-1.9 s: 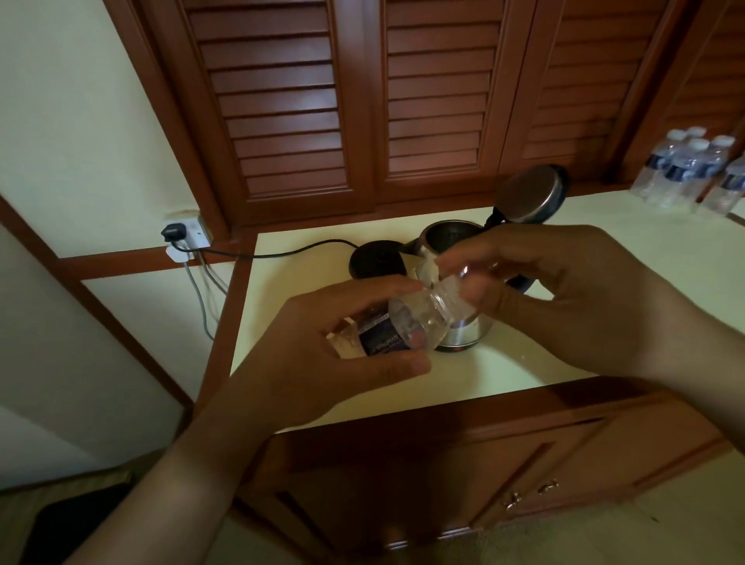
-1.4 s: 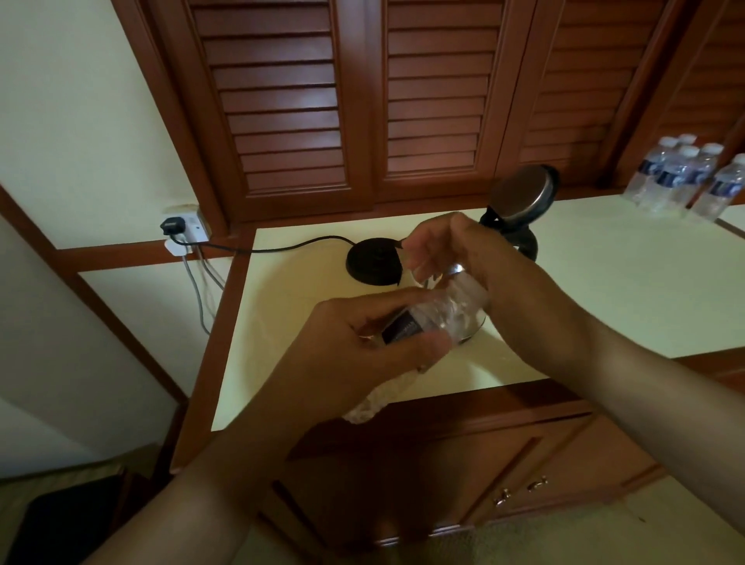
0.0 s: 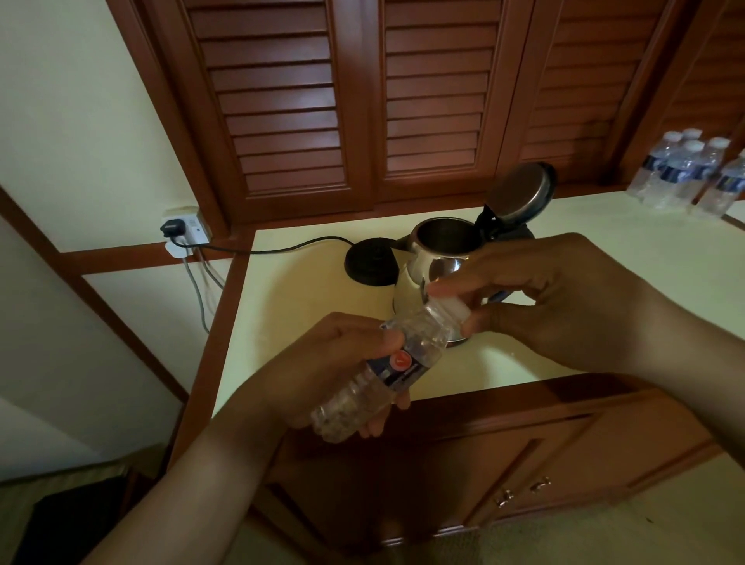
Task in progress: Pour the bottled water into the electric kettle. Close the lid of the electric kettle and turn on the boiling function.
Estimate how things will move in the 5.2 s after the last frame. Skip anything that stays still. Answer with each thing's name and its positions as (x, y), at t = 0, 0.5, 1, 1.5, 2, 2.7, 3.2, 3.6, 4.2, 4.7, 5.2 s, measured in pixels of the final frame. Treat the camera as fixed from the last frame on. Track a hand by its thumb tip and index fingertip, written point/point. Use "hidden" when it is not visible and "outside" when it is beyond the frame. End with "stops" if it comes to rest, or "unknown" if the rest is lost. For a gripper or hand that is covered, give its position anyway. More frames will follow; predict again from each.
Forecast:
small clear plastic water bottle with blue label: (390, 370) (391, 383) (381, 346) (423, 340) (428, 318) (621, 315) outside outside (708, 198) (700, 190) (695, 190)
white bottle cap: (449, 310) (461, 336) (438, 288) (453, 281) (467, 273) (709, 260) outside outside (734, 163) (730, 156) (724, 156)
left hand: (414, 327)/(418, 373) (410, 361)/(427, 368) (392, 335)/(416, 333) (446, 350)/(449, 318) (453, 331)/(451, 303) (616, 342)/(612, 301) outside outside (730, 210)/(723, 198) (712, 206)/(719, 193) (713, 205)/(706, 194)
right hand: (464, 322)/(433, 283) (452, 312)/(476, 340) (431, 277)/(438, 281) (461, 264)/(486, 299) (481, 289)/(462, 278) outside/(693, 243) outside outside outside (722, 207)/(724, 189) (725, 203)/(724, 187)

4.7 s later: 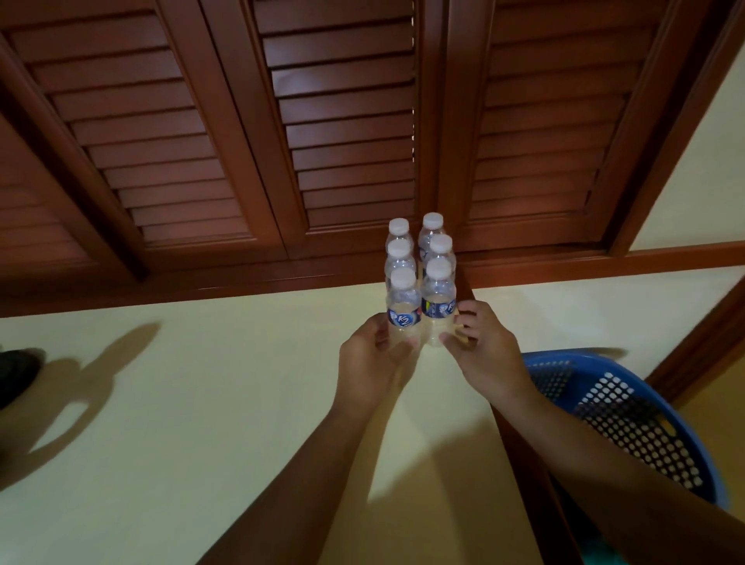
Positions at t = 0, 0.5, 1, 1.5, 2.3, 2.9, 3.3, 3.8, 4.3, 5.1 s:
steel electric kettle with black lid and handle: (14, 379) (14, 379) (14, 379) (14, 379) (14, 379) (14, 379) outside outside outside outside
left hand: (412, 339)/(407, 325) (419, 335)/(407, 320) (319, 430)/(308, 394) outside outside outside outside outside outside outside
right hand: (439, 338)/(456, 308) (441, 333)/(462, 303) (344, 420)/(341, 381) outside outside outside outside outside outside outside

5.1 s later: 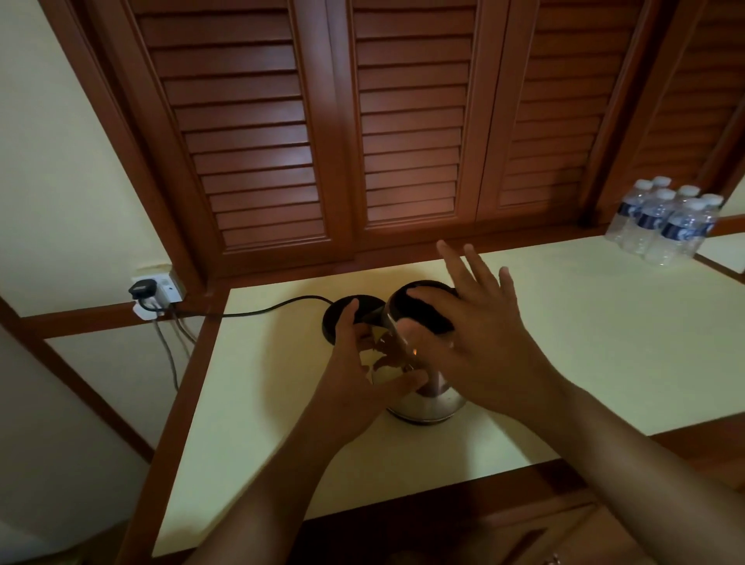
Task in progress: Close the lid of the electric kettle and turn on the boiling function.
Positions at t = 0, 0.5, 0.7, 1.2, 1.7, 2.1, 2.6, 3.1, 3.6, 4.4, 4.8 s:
steel electric kettle with black lid and handle: (424, 353) (424, 350) (424, 348) (426, 346) (436, 347) (402, 289) (356, 272) (356, 275) (354, 277) (351, 271) (350, 268)
left hand: (423, 375)/(357, 300) (445, 410)/(365, 334) (468, 410)/(388, 334) (475, 405)/(393, 335) (474, 394)/(399, 331) (441, 338)/(356, 265) (371, 311)/(340, 258) (378, 313)/(327, 264) (359, 324)/(327, 285) (361, 321)/(328, 290) (346, 335)/(336, 303)
right hand: (406, 316)/(403, 294) (481, 303)/(491, 270) (471, 323)/(489, 284) (479, 321)/(481, 305) (483, 316)/(485, 318) (448, 271)/(440, 245) (400, 263)/(395, 247) (404, 267)/(396, 252) (409, 286)/(422, 274) (404, 292)/(401, 283) (382, 333)/(379, 307)

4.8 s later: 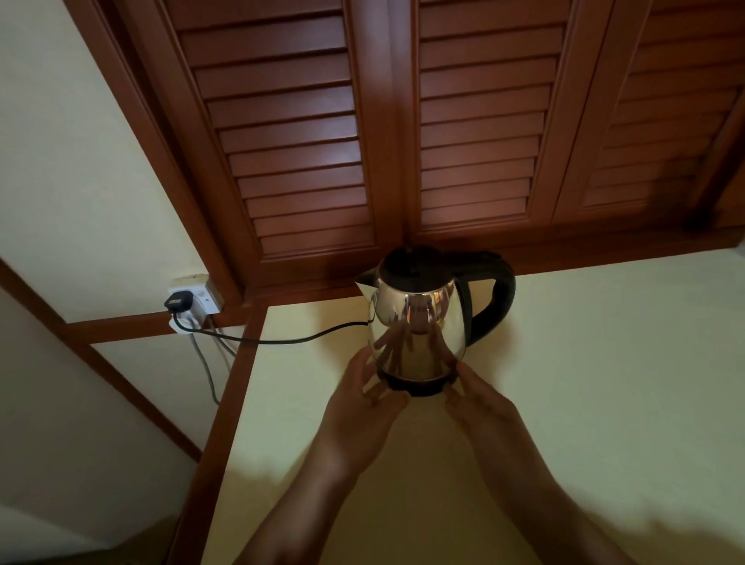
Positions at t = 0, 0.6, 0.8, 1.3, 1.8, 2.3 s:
left hand: (404, 389)/(393, 348) (404, 379)/(388, 336) (398, 380)/(390, 326) (386, 398)/(397, 335) (403, 410)/(388, 347) (414, 441)/(389, 386)
right hand: (451, 391)/(446, 354) (485, 350)/(482, 323) (501, 298)/(511, 244) (475, 288)/(483, 244) (469, 366)/(471, 326) (452, 437)/(451, 407)

